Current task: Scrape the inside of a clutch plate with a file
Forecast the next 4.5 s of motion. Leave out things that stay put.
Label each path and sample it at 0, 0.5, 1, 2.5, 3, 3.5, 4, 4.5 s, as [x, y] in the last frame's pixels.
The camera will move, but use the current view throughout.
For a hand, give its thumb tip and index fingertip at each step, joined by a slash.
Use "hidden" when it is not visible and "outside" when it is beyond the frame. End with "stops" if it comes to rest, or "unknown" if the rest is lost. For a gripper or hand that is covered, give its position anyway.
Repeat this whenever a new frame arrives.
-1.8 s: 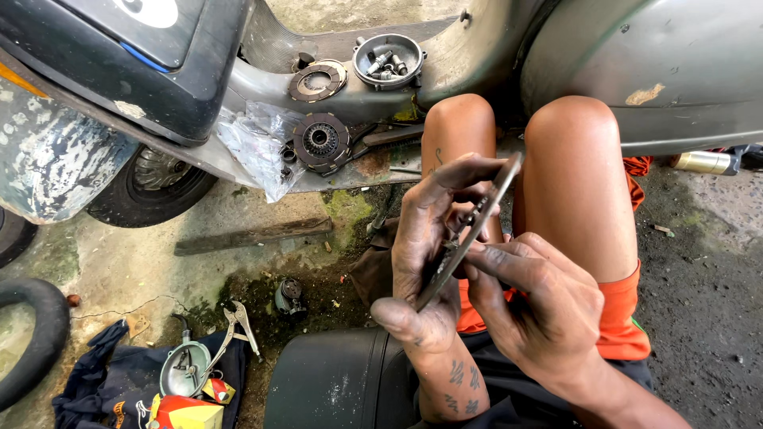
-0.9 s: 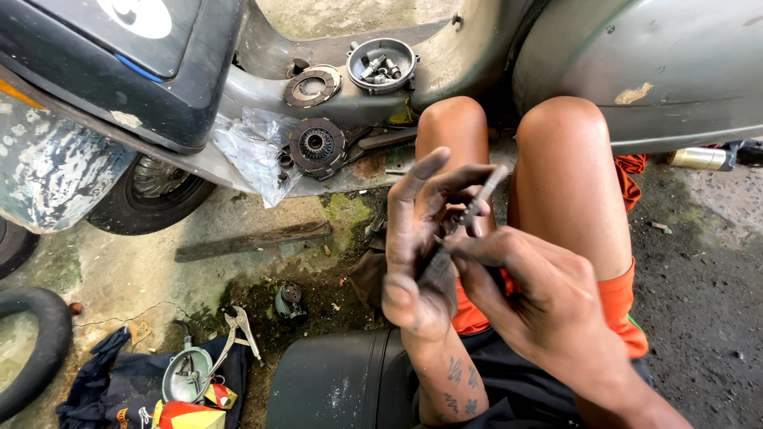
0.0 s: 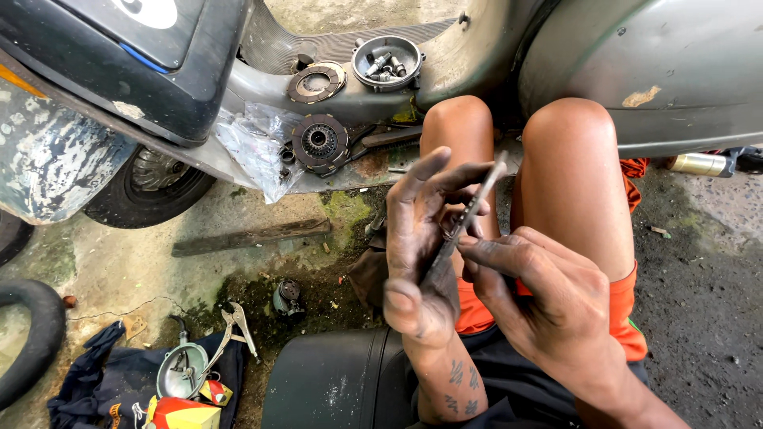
round steel clutch plate: [463, 222] [450, 217] [471, 225] [487, 218] [491, 217] [480, 214] [475, 209] [560, 197]
small dark flat abrasive file piece: [453, 240] [458, 249] [460, 223] [464, 215] [462, 217] [518, 176] [599, 115] [671, 59]
left hand: [393, 292]/[447, 160] [386, 274]/[448, 162] [413, 312]/[450, 163] [455, 297]/[457, 149] [463, 293]/[455, 147] [438, 285]/[452, 152] [365, 225]/[480, 156] [479, 244]/[528, 156]
right hand: [479, 258]/[472, 250] [486, 269]/[479, 262] [489, 239]/[483, 240] [493, 232]/[505, 236] [488, 238]/[496, 243] [483, 230]/[495, 237] [611, 116]/[619, 116] [667, 76]/[656, 77]

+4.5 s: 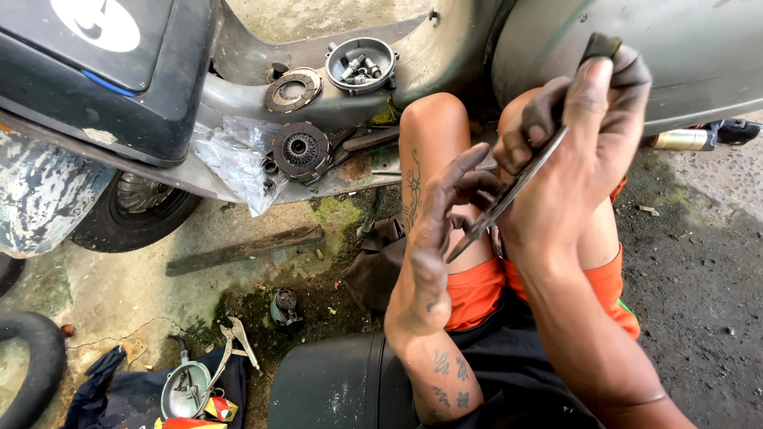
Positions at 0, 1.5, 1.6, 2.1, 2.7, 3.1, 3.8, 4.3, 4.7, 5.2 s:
round steel clutch plate: [509, 193] [439, 222] [444, 220] [435, 223] [421, 243] [433, 236] [435, 232] [515, 205] [425, 224] [429, 233]
small dark flat abrasive file piece: [601, 48] [440, 233] [441, 233] [430, 232] [453, 244] [436, 235] [576, 185] [587, 76] [589, 148] [441, 243]
left hand: [423, 249]/[482, 153] [376, 311]/[432, 154] [386, 311]/[436, 154] [376, 308]/[421, 160] [346, 327]/[416, 174] [375, 325]/[422, 169] [343, 305]/[429, 168] [444, 264]/[490, 156] [340, 267]/[437, 162] [344, 314]/[433, 173]
right hand: [599, 64]/[590, 66] [461, 247]/[474, 242] [461, 244]/[471, 240] [451, 251]/[461, 247] [473, 260]/[478, 245] [458, 254]/[465, 246] [585, 178]/[596, 181] [598, 90]/[595, 94] [602, 141]/[604, 150] [459, 258]/[466, 240]

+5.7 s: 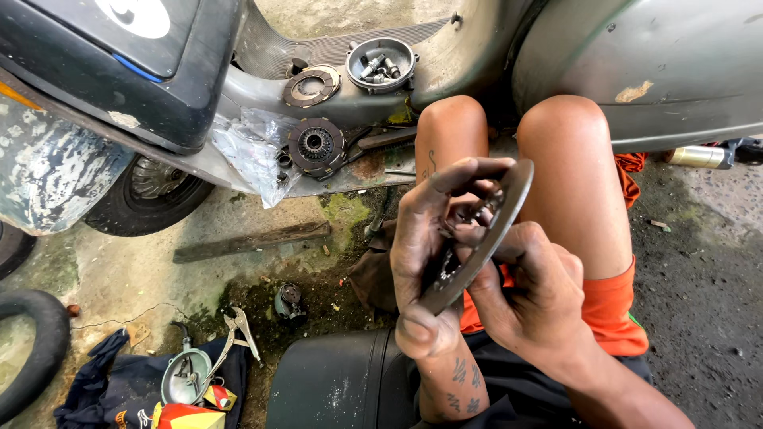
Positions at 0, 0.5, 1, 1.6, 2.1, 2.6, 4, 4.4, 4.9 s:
round steel clutch plate: [477, 237] [424, 229] [470, 236] [464, 231] [458, 228] [549, 212] [461, 232] [444, 217] [465, 239]
small dark flat abrasive file piece: [451, 232] [466, 253] [458, 237] [456, 239] [621, 169] [617, 92] [441, 237] [466, 249] [450, 254]
left hand: [403, 333]/[469, 171] [359, 300]/[425, 172] [395, 323]/[465, 174] [416, 312]/[452, 173] [372, 276]/[461, 172] [500, 246]/[525, 163] [388, 317]/[450, 165] [383, 283]/[432, 157] [386, 317]/[457, 171]
right hand: [474, 256]/[476, 249] [491, 272]/[484, 261] [483, 255]/[489, 244] [478, 261]/[483, 248] [641, 168]/[652, 170] [631, 107]/[626, 106] [462, 253]/[455, 246] [486, 271]/[476, 261] [470, 271]/[470, 264]

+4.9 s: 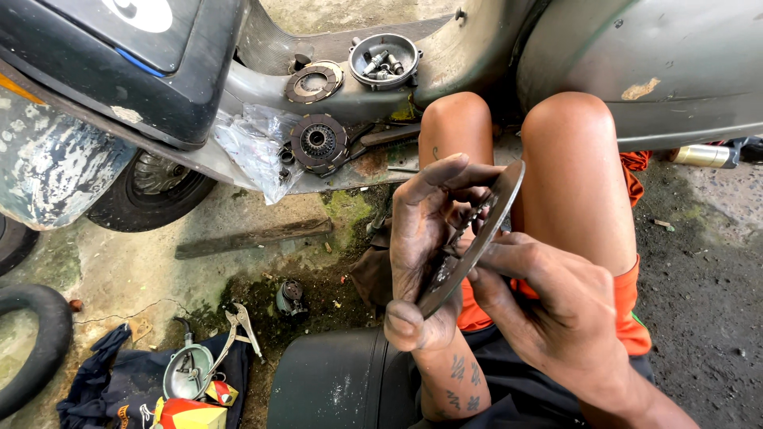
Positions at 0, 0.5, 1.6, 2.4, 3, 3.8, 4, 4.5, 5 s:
round steel clutch plate: [471, 238] [477, 238] [469, 218] [467, 220] [457, 216] [518, 213] [543, 202] [500, 205] [486, 235]
small dark flat abrasive file piece: [454, 253] [444, 243] [468, 222] [449, 233] [449, 242] [560, 198] [577, 187] [557, 220] [469, 241]
left hand: [391, 316]/[463, 169] [398, 324]/[475, 173] [409, 285]/[490, 170] [433, 281]/[468, 160] [401, 295]/[457, 154] [434, 233]/[532, 166] [467, 234]/[541, 158] [426, 249]/[527, 155] [428, 308]/[475, 150]
right hand: [475, 270]/[475, 263] [472, 267]/[459, 245] [479, 231]/[482, 223] [476, 254]/[468, 246] [465, 257]/[459, 239] [579, 194]/[576, 190] [597, 185]/[594, 178] [585, 224]/[574, 210] [492, 257]/[498, 238]

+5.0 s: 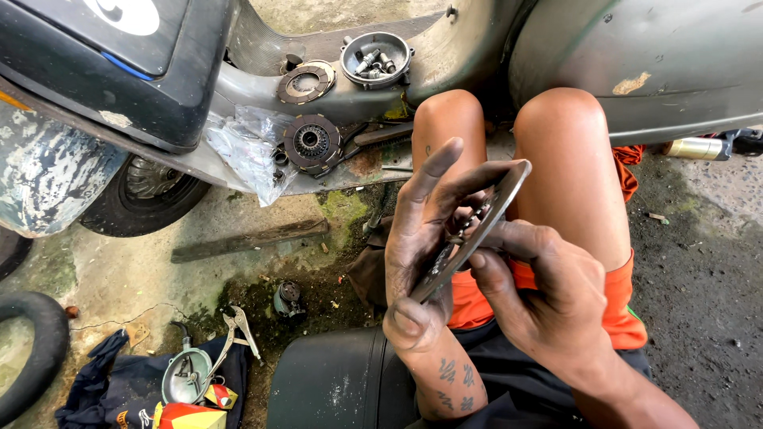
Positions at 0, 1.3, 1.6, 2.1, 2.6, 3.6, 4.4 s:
round steel clutch plate: [470, 234] [449, 228] [502, 230] [485, 213] [472, 217] [468, 222] [519, 191]
small dark flat abrasive file piece: [458, 240] [593, 237] [546, 234] [551, 210] [469, 239] [453, 241] [562, 188]
left hand: [409, 309]/[459, 148] [361, 281]/[456, 154] [382, 272]/[506, 164] [381, 255]/[502, 163] [381, 288]/[475, 166] [383, 290]/[462, 170] [428, 230]/[517, 161]
right hand: [480, 255]/[486, 236] [614, 244]/[622, 233] [559, 228]/[547, 227] [568, 215]/[560, 201] [478, 253]/[481, 236] [470, 265]/[470, 250] [577, 194]/[574, 184]

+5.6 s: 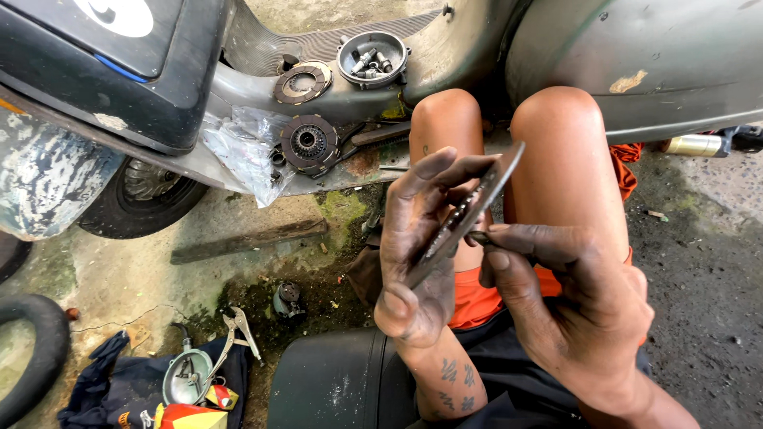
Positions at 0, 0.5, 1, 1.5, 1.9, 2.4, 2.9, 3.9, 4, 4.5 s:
round steel clutch plate: [464, 216] [428, 210] [507, 216] [462, 210] [462, 221] [437, 222] [412, 226] [457, 206] [443, 203] [463, 219]
small dark flat abrasive file piece: [480, 237] [465, 266] [543, 231] [546, 226] [452, 234] [457, 248] [471, 256] [557, 236] [507, 249] [443, 235]
left hand: [393, 293]/[452, 158] [363, 290]/[427, 165] [406, 252]/[506, 170] [381, 250]/[478, 160] [385, 302]/[474, 174] [373, 298]/[442, 164] [335, 300]/[417, 171] [358, 282]/[495, 177] [357, 261]/[480, 189] [399, 303]/[463, 157]
right hand: [502, 247]/[505, 233] [485, 291]/[478, 271] [568, 224]/[561, 223] [572, 232]/[567, 217] [470, 246]/[475, 234] [481, 263]/[480, 246] [492, 275]/[482, 256] [583, 238]/[584, 231] [531, 260]/[537, 250] [464, 253]/[469, 235]

